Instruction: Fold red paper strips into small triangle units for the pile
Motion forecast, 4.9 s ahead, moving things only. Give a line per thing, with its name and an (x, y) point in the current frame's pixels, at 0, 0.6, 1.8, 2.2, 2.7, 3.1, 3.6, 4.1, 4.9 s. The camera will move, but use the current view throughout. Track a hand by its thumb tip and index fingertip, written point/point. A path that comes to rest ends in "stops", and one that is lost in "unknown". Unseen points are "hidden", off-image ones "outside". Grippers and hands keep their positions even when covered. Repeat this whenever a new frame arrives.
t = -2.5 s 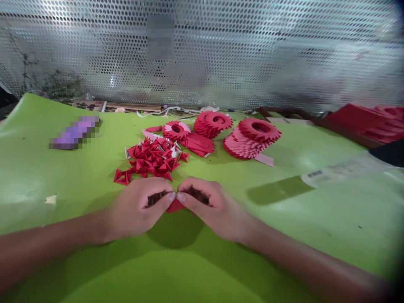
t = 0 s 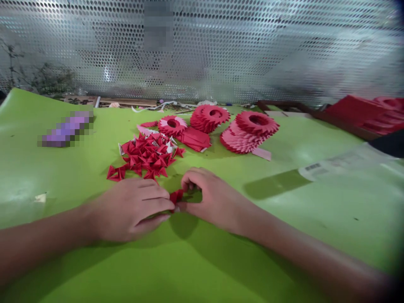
red paper triangle unit: (176, 197) (173, 201) (175, 187) (173, 191) (174, 195) (173, 196) (170, 207) (171, 198) (169, 195)
left hand: (167, 213)/(174, 209) (165, 208)/(167, 206) (169, 190)/(168, 197) (169, 194)/(167, 203) (170, 189)/(161, 204) (176, 199)/(162, 207) (167, 206)/(172, 202) (166, 189)/(163, 188) (166, 194)/(161, 206)
right hand: (175, 205)/(185, 194) (178, 195)/(185, 202) (171, 189)/(180, 206) (170, 188)/(184, 205) (172, 192)/(186, 208) (170, 194)/(186, 209) (167, 206)/(184, 217) (175, 200)/(184, 211) (176, 188)/(181, 207)

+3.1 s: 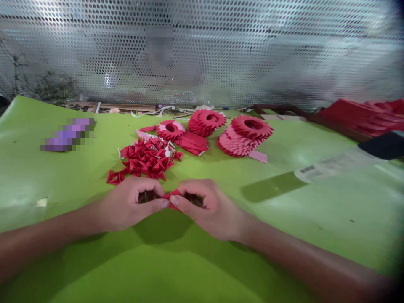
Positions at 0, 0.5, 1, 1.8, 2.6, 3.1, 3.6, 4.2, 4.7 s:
red paper triangle unit: (171, 199) (168, 209) (169, 200) (167, 197) (167, 198) (166, 196) (165, 198) (168, 206) (164, 198)
left hand: (173, 202)/(160, 209) (165, 209)/(170, 204) (164, 192)/(161, 191) (164, 197)/(159, 209) (163, 197)/(157, 209) (162, 194)/(157, 208) (164, 199)/(160, 207) (170, 193)/(159, 209) (166, 186)/(164, 194)
right hand: (168, 197)/(184, 211) (164, 208)/(182, 219) (173, 202)/(181, 213) (173, 191)/(179, 209) (173, 188)/(178, 208) (171, 188)/(178, 207) (172, 191)/(178, 206) (169, 192)/(174, 205) (170, 195)/(173, 205)

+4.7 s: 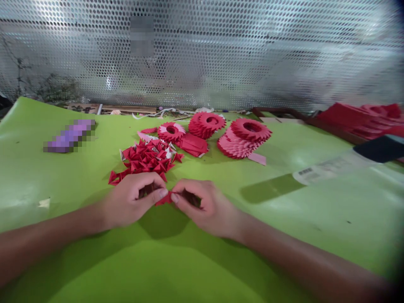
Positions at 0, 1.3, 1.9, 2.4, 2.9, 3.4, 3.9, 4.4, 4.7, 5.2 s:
red paper triangle unit: (165, 199) (169, 199) (173, 196) (172, 193) (173, 191) (174, 191) (169, 188) (168, 196) stops
left hand: (167, 187)/(165, 194) (167, 197)/(154, 211) (170, 201)/(168, 202) (165, 192)/(164, 196) (167, 194)/(167, 192) (166, 192)/(164, 195) (165, 192)/(161, 200) (168, 192)/(157, 207) (165, 186)/(157, 202) (167, 187)/(156, 204)
right hand: (171, 196)/(174, 206) (168, 200)/(177, 214) (172, 195)/(178, 213) (168, 200)/(180, 212) (170, 196)/(176, 208) (170, 196)/(176, 206) (172, 190)/(183, 206) (169, 197)/(176, 215) (171, 201)/(170, 192) (172, 198)/(168, 201)

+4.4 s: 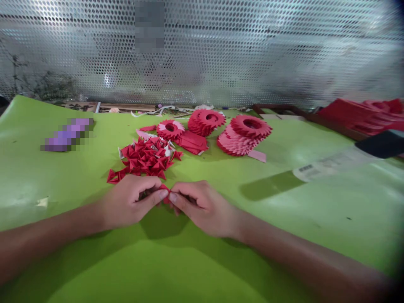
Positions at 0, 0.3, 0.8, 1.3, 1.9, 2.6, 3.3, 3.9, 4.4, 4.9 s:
left hand: (167, 190)/(156, 205) (164, 184)/(156, 200) (166, 185)/(155, 202) (163, 185)/(157, 203) (164, 185)/(157, 203) (163, 187)/(156, 207) (166, 190)/(155, 206) (167, 195)/(156, 207) (164, 200)/(150, 213) (167, 199)/(152, 213)
right hand: (168, 195)/(175, 212) (170, 198)/(169, 190) (171, 196)/(167, 199) (170, 195)/(168, 197) (170, 191)/(171, 192) (173, 189)/(171, 188) (168, 193)/(178, 206) (168, 203)/(176, 212) (162, 202)/(176, 212) (167, 198)/(179, 211)

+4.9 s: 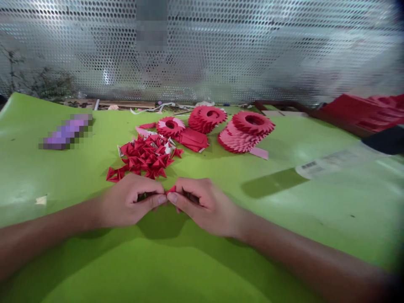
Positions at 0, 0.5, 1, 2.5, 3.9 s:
left hand: (167, 197)/(152, 211) (166, 196)/(151, 211) (164, 201)/(152, 214) (159, 195)/(138, 216) (166, 202)/(163, 197)
right hand: (167, 196)/(179, 208) (167, 197)/(175, 206) (170, 198)/(185, 211) (179, 174)/(183, 185) (179, 183)/(174, 183)

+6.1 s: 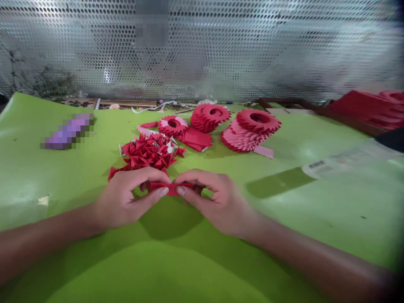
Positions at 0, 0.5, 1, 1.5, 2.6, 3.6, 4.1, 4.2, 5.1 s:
red paper strip: (170, 189) (171, 189) (171, 188) (171, 188) (175, 195) (176, 191) (179, 187) (180, 191) (173, 182)
left hand: (166, 187)/(173, 188) (165, 184)/(171, 186) (165, 182)/(170, 186) (163, 182)/(170, 184) (166, 191)/(175, 196) (162, 192)/(175, 185) (162, 183)/(170, 178) (164, 187)/(173, 183) (159, 181)/(155, 196)
right hand: (177, 188)/(170, 190) (176, 186)/(169, 186) (176, 184)/(169, 185) (177, 185)/(169, 183) (172, 201)/(179, 212) (173, 195)/(181, 207) (177, 192)/(185, 205) (175, 194)/(181, 205) (177, 190)/(182, 204)

